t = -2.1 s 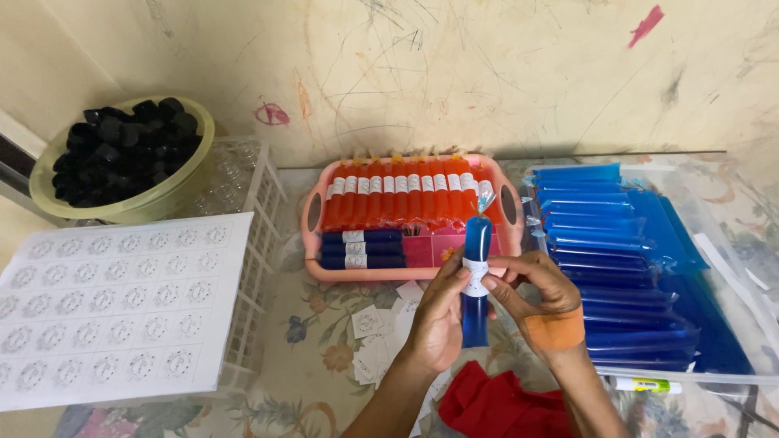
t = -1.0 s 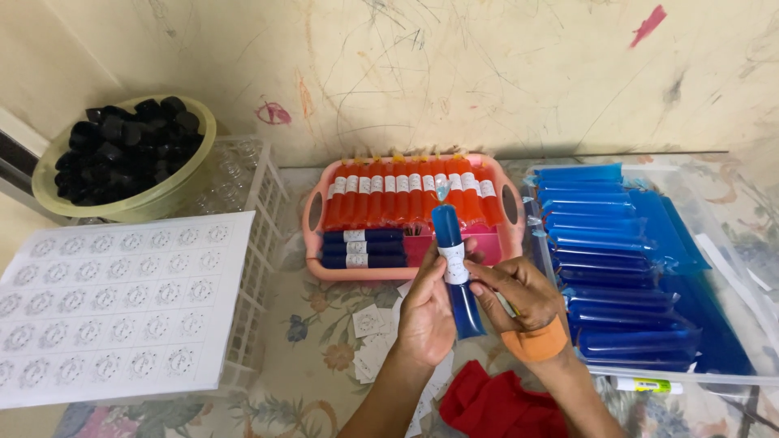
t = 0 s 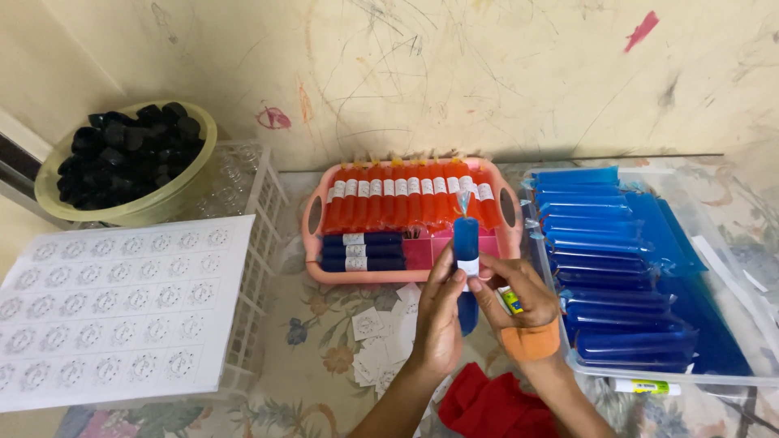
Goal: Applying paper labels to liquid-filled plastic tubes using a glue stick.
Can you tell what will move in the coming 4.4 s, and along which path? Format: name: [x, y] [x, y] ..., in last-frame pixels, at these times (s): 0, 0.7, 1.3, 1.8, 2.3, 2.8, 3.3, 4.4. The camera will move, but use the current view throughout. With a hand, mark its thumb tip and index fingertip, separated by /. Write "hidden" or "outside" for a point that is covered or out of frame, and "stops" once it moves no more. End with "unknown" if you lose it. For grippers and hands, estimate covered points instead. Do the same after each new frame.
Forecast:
labeled blue liquid tube: [467, 274] [482, 278] [479, 278] [480, 283] [479, 289] [477, 292] [474, 282] [473, 264]
left hand: [461, 274]/[461, 238] [476, 293]/[480, 241] [461, 280]/[471, 242] [475, 283]/[474, 248] [472, 281]/[487, 258] [466, 283]/[488, 265] [464, 275]/[477, 246] [425, 254]/[410, 214]
right hand: [473, 280]/[481, 258] [487, 272]/[497, 264] [473, 283]/[490, 264] [495, 267]/[495, 268] [490, 276]/[498, 270] [484, 302]/[499, 276] [502, 260]/[495, 255] [471, 272]/[482, 246]

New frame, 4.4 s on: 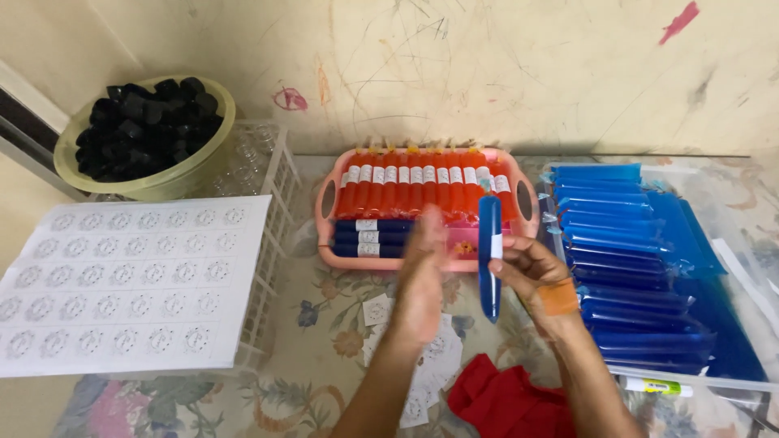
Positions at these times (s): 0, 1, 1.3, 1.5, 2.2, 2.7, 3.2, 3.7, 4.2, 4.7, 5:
labeled blue liquid tube: [491, 255] [444, 245] [436, 245] [434, 246] [450, 248] stops
unlabeled blue liquid tube: hidden hidden hidden hidden hidden hidden hidden hidden [632, 295] [645, 285] [572, 278]
left hand: [441, 244]/[427, 203] [250, 279]/[224, 241] [261, 275]/[236, 235] [262, 275]/[240, 235] [265, 271]/[246, 232] [268, 270]/[247, 231] [278, 270]/[259, 229] [287, 269]/[270, 228] [287, 268]/[273, 226] [320, 258]/[311, 220] [487, 256]/[488, 227]
right hand: [486, 264]/[497, 239] [489, 267]/[461, 246] [458, 253]/[449, 250] [459, 256]/[449, 250] [475, 242]/[460, 239] [486, 239]/[477, 235] [644, 253]/[637, 238] [615, 282]/[616, 274] [624, 307]/[623, 282] [643, 294]/[642, 275] [583, 270]/[560, 278]

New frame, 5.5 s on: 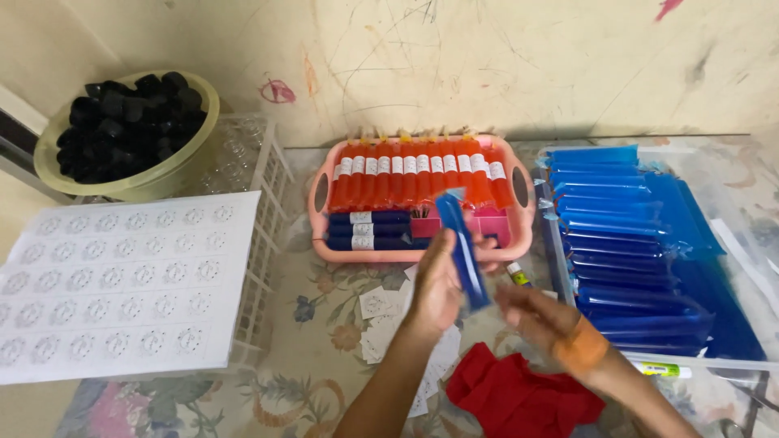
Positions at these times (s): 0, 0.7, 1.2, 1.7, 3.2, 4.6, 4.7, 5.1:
unlabeled blue liquid tube: [463, 251] [454, 244] [475, 261] [475, 252] [408, 244] [456, 308] [452, 305] [452, 286]
red cloth: [519, 393] [487, 320] [474, 255] [458, 282] [470, 344] [524, 384] stops
left hand: [450, 235]/[473, 220] [439, 230]/[453, 225] [471, 243]/[485, 232] [454, 234]/[467, 212] [391, 225]/[403, 208] [346, 226]/[345, 188] [343, 226]/[344, 189] [353, 227]/[357, 189]
right hand: [511, 319]/[498, 288] [519, 312]/[498, 290] [495, 223]/[479, 226] [477, 260]/[463, 261] [479, 331]/[462, 313] [451, 317]/[470, 299] [445, 317]/[456, 295] [431, 337]/[434, 314]

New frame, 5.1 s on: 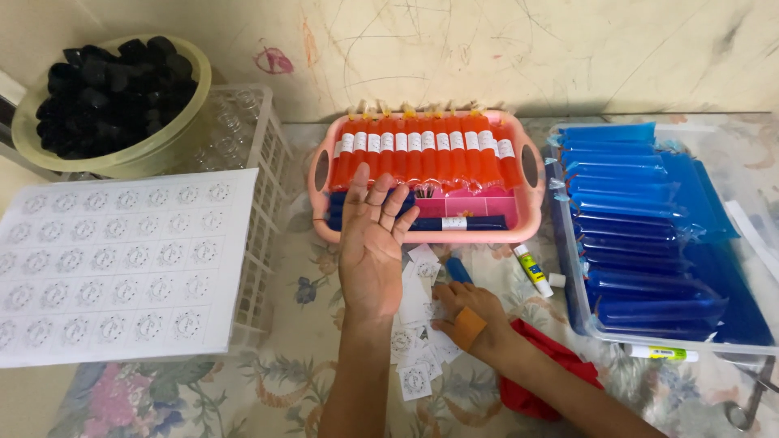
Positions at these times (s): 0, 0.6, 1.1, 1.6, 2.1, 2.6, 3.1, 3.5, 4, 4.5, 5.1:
small white paper label: hidden hidden hidden [421, 311] [450, 272] [477, 262] [455, 243] [460, 249] [460, 251] [472, 250] [487, 246]
small bunch of white paper labels: hidden hidden hidden [426, 319] [469, 244] [512, 236] [436, 287] [427, 314] [421, 316] hidden hidden
left hand: [359, 211]/[364, 171] [314, 218]/[317, 171] [314, 222]/[311, 174] [335, 217]/[337, 175] [380, 216]/[393, 178] [482, 272]/[478, 215] [452, 249]/[447, 209] [446, 240]/[458, 218] [447, 239]/[462, 220] [464, 245]/[469, 218] [471, 248]/[469, 229]
right hand: [435, 322]/[438, 298] [448, 327]/[436, 306] [413, 323]/[417, 311] [439, 301]/[426, 297] [469, 261]/[459, 246] [500, 255]/[500, 237] [449, 292]/[435, 287] [431, 313]/[430, 305] [438, 294]/[430, 289] [482, 265]/[481, 259] [547, 237]/[522, 242]

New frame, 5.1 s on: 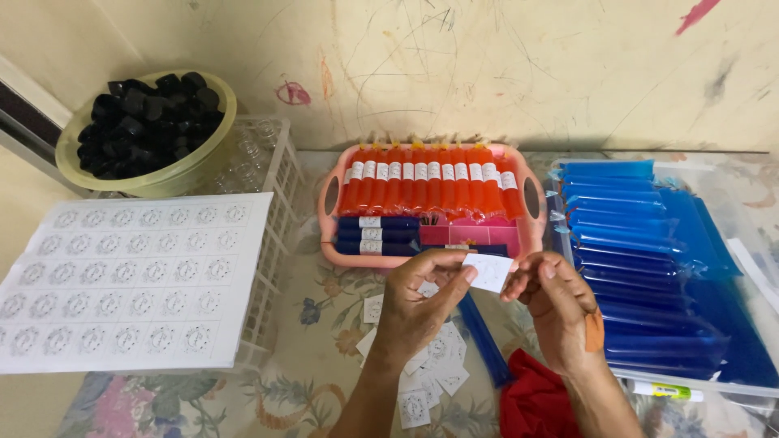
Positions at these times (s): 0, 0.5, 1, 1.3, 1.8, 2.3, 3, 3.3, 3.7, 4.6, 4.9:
uncapped yellow and white glue stick: [534, 301] [534, 301] [534, 301] [524, 295] [561, 268] [564, 291] [542, 295] [544, 294] [542, 296] [606, 289] [569, 285]
small white paper label: [487, 273] [510, 278] [471, 262] [461, 251] [471, 248] [510, 269] [518, 263] [519, 263] [522, 263] [507, 261] [512, 268]
left hand: [471, 275]/[470, 256] [474, 282]/[491, 270] [461, 266]/[458, 261] [455, 256]/[457, 242] [458, 253]/[471, 237] [499, 277]/[518, 268] [505, 279]/[520, 254] [507, 280]/[518, 252] [510, 279]/[525, 260] [497, 274]/[512, 258] [505, 280]/[521, 269]
right hand: [545, 266]/[521, 271] [523, 278]/[523, 273] [532, 270]/[530, 260] [516, 297]/[524, 287] [570, 276]/[596, 259] [557, 307]/[599, 299] [532, 313]/[566, 301] [533, 311]/[567, 301] [527, 313]/[561, 303] [602, 303]/[644, 298] [551, 297]/[589, 289]

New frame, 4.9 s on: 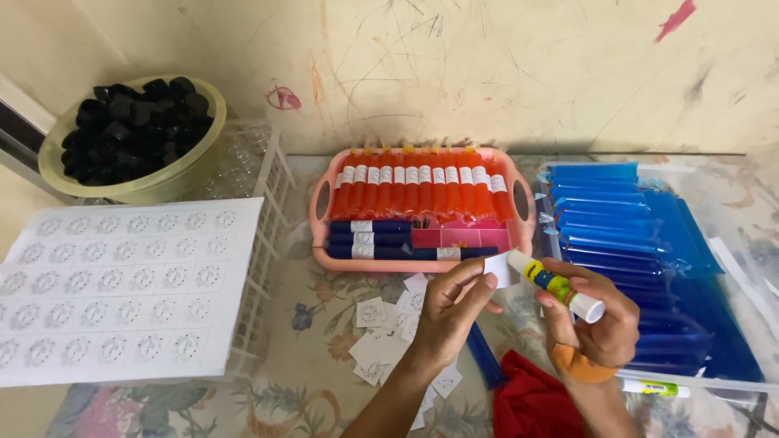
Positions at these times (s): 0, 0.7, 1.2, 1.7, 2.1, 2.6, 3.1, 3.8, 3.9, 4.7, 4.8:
uncapped yellow and white glue stick: [555, 285] [523, 280] [517, 277] [506, 280] [503, 282] [510, 280] [507, 283] [511, 283] [513, 282] [522, 276] [534, 270]
small white paper label: [502, 269] [487, 255] [481, 252] [474, 248] [476, 246] [479, 250] [491, 251] stops
left hand: [495, 282]/[511, 271] [479, 267]/[496, 257] [471, 262]/[481, 268] [464, 259]/[474, 263] [464, 257]/[480, 251] [426, 248]/[486, 239] [437, 253]/[500, 249] [485, 268]/[506, 262] [487, 272]/[506, 270] [483, 270]/[498, 247] [484, 268]/[498, 242]
right hand: [540, 297]/[576, 289] [510, 290]/[532, 279] [504, 288]/[520, 277] [494, 295]/[508, 279] [493, 296]/[505, 281] [499, 287]/[513, 275] [499, 294]/[513, 282] [502, 296]/[518, 280] [504, 295]/[521, 279] [510, 281]/[528, 273] [523, 276]/[547, 266]

